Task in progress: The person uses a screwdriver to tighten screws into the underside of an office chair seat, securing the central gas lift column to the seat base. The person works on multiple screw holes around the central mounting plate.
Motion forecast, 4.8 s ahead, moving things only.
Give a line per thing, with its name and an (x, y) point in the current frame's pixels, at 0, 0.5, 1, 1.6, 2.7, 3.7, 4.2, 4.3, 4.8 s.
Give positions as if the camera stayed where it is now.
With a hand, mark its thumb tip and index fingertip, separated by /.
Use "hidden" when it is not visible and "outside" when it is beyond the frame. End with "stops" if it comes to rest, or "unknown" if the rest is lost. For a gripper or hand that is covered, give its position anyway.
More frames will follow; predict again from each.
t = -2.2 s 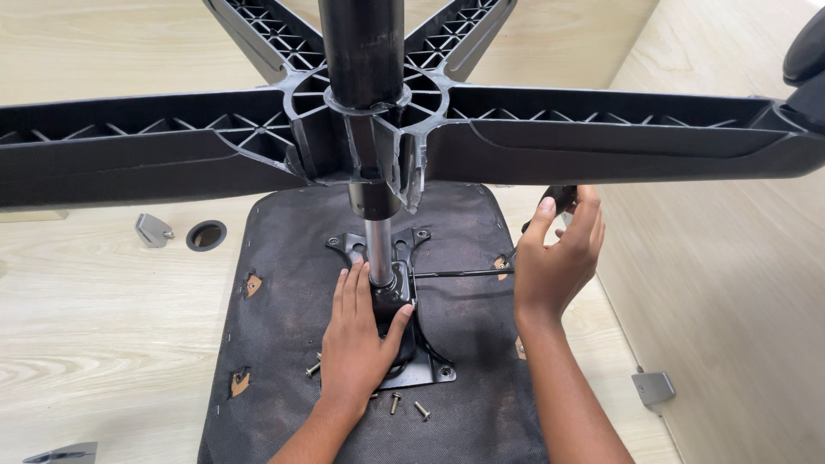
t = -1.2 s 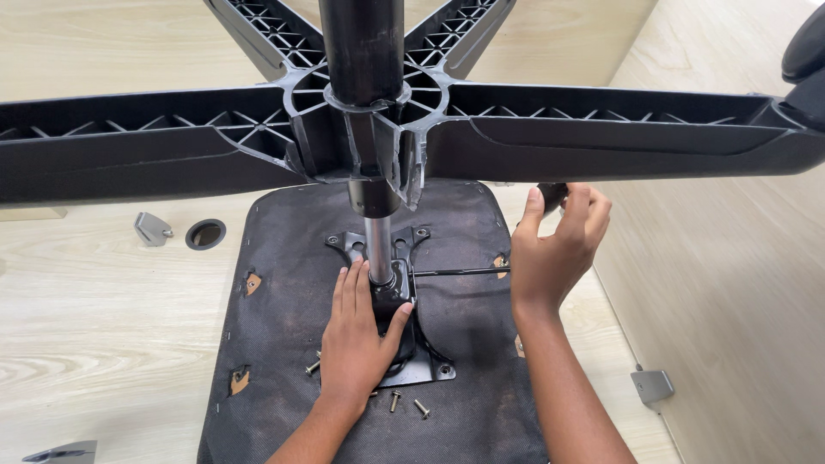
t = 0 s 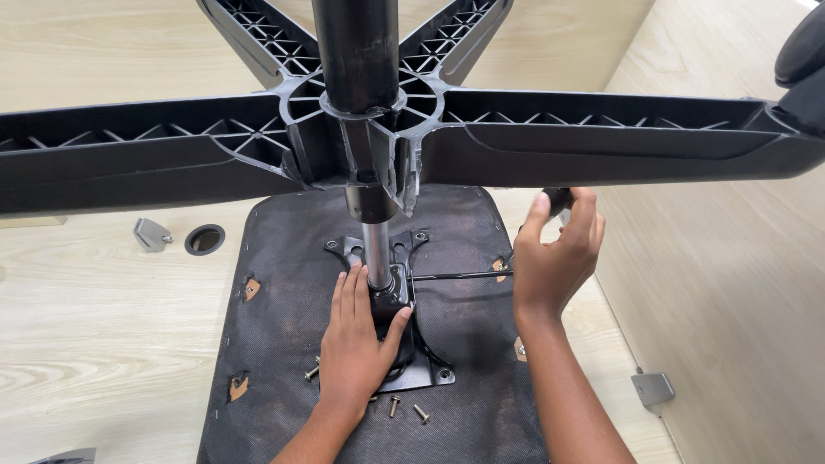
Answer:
black-handled screwdriver: (553, 204) (543, 202) (545, 203) (548, 204) (551, 223) (560, 246) (514, 267) (511, 269) (513, 277)
short metal screw: hidden hidden hidden (501, 266) (499, 266) (463, 283) stops
left hand: (409, 309)/(358, 268) (410, 310)/(358, 269) (409, 309)/(358, 267) (410, 310)/(358, 269) (409, 309)/(358, 266) (407, 306)/(355, 263) (465, 340)/(461, 323) (464, 335)/(464, 312) (472, 321)/(469, 277)
right hand: (541, 199)/(560, 189) (529, 193)/(549, 188) (540, 197)/(554, 185) (538, 198)/(553, 187) (572, 205)/(607, 180) (608, 219)/(618, 190) (531, 220)/(521, 207) (526, 225)/(519, 212) (526, 229)/(519, 217)

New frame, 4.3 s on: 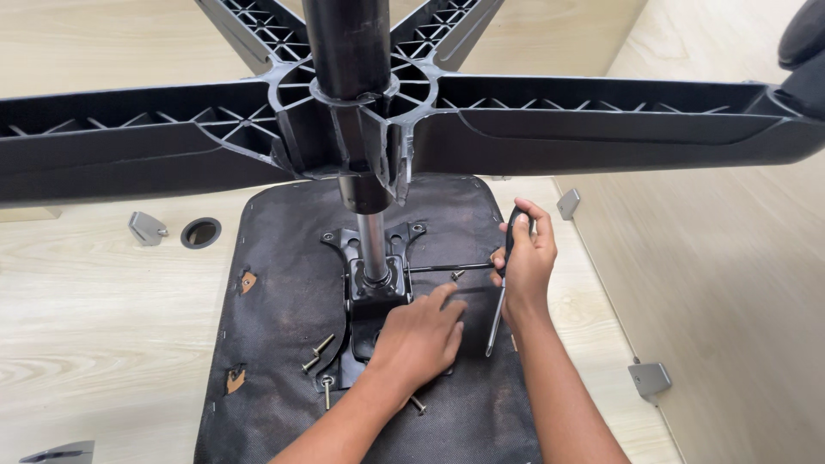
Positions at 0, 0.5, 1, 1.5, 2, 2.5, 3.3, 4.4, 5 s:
black-handled screwdriver: (508, 260) (510, 268) (511, 270) (513, 273) (517, 274) (519, 269) (551, 262) (566, 274) (568, 273)
short metal screw: (458, 275) (458, 275) (459, 281) hidden hidden hidden (380, 379) (353, 385) (353, 385)
left hand: (461, 327)/(460, 304) (469, 313)/(465, 269) (445, 308)/(452, 301) (456, 335)/(456, 327) (461, 347)/(455, 338) (455, 339)/(443, 329) (378, 402)/(381, 386) (465, 391)/(467, 354) (465, 389)/(467, 350)
right hand: (522, 215)/(516, 202) (523, 220)/(516, 207) (521, 222)/(517, 210) (523, 225)/(522, 210) (525, 228)/(527, 213) (525, 224)/(545, 204) (543, 212)/(548, 211) (583, 224)/(599, 211) (587, 225)/(602, 214)

